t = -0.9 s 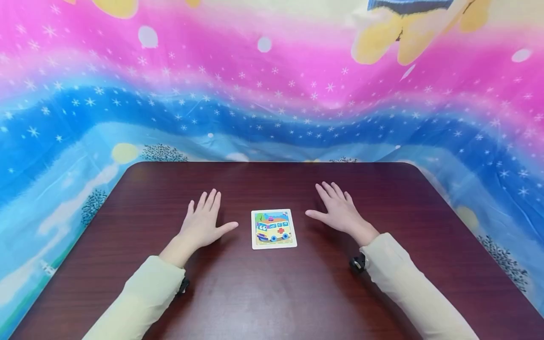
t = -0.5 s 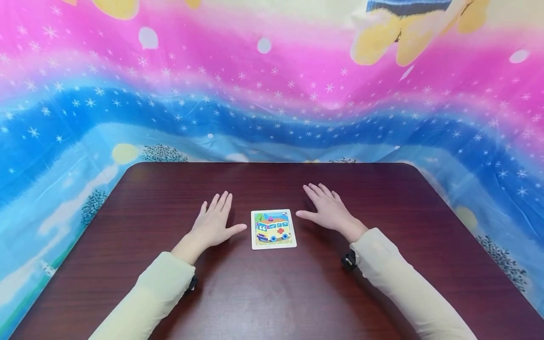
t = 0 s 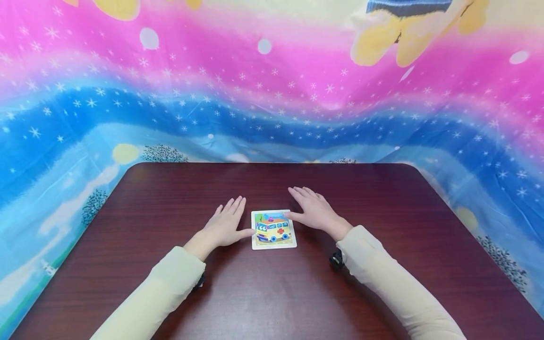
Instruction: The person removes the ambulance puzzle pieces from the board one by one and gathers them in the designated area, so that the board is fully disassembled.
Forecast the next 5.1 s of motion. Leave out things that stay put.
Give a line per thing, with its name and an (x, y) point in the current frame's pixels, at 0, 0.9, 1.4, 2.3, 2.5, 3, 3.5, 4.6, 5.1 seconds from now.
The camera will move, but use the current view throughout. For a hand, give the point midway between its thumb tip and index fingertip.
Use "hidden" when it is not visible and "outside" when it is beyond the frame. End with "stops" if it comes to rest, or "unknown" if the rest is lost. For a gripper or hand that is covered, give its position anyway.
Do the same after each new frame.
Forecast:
green corner puzzle piece: (261, 218) (261, 218) (261, 218) (261, 217) (261, 217) (262, 216) (271, 208) (303, 215) (302, 216)
right hand: (290, 202) (267, 216) (264, 220) (264, 217) (265, 215) (265, 214) (277, 207) (308, 213) (308, 212)

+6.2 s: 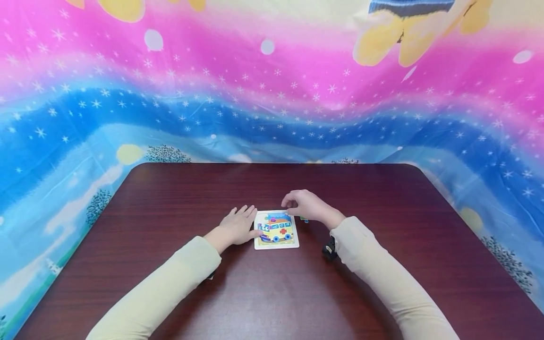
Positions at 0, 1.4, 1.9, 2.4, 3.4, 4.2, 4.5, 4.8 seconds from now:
blue and pink edge puzzle piece: (275, 216) (274, 216) (274, 216) (274, 215) (298, 206) (320, 213) stops
right hand: (287, 211) (271, 223) (273, 219) (273, 220) (300, 209) (324, 215) stops

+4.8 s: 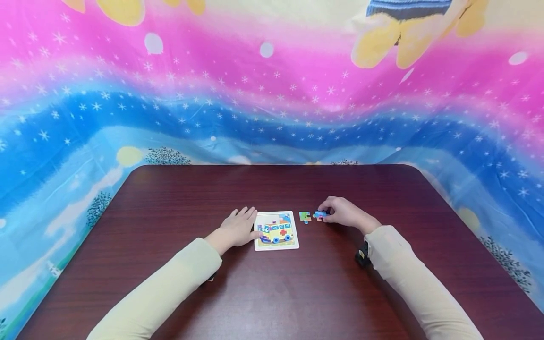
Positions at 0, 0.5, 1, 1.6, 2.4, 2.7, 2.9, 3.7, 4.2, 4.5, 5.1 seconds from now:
blue and orange corner puzzle piece: (286, 218) (286, 218) (286, 218) (286, 218) (287, 218) (287, 218) (287, 217) (287, 217) (289, 214) (298, 209) (323, 206)
right hand: (323, 217) (323, 213) (311, 206) (289, 216) (284, 226) (285, 226) (285, 225) (286, 219) (291, 216) (301, 211) (329, 209)

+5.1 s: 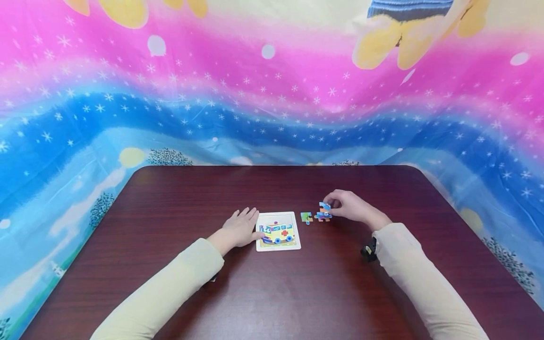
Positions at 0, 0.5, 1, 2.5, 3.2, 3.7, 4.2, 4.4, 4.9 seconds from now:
blue and orange corner puzzle piece: (325, 207) (337, 214) (339, 215) hidden (340, 216) stops
right hand: (330, 210) (342, 214) (344, 215) (297, 214) (271, 230) stops

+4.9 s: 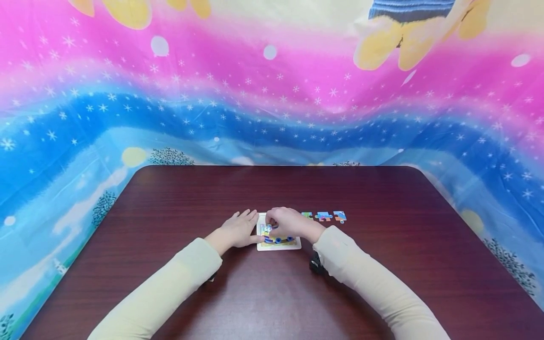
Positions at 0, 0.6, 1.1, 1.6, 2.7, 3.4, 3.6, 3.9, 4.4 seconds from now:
ambulance windshield puzzle piece: (266, 229) (273, 224) (297, 221) (313, 224) (311, 231) stops
right hand: (271, 232) (278, 227) (301, 222) (317, 226) (316, 234) (308, 225) (299, 225) (289, 227) (280, 232)

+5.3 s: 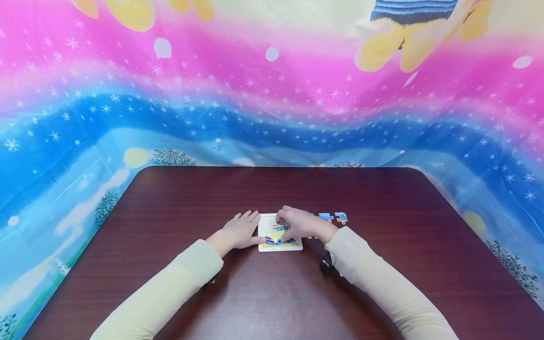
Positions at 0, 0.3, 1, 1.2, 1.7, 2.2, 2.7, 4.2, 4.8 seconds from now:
ambulance side-window puzzle piece: (279, 229) (279, 228) (284, 226) (291, 225) (311, 227) (326, 229) (331, 232) (331, 236) hidden
right hand: (281, 233) (281, 232) (287, 226) (294, 225) (314, 227) (330, 230) (334, 232) (322, 224) (296, 230)

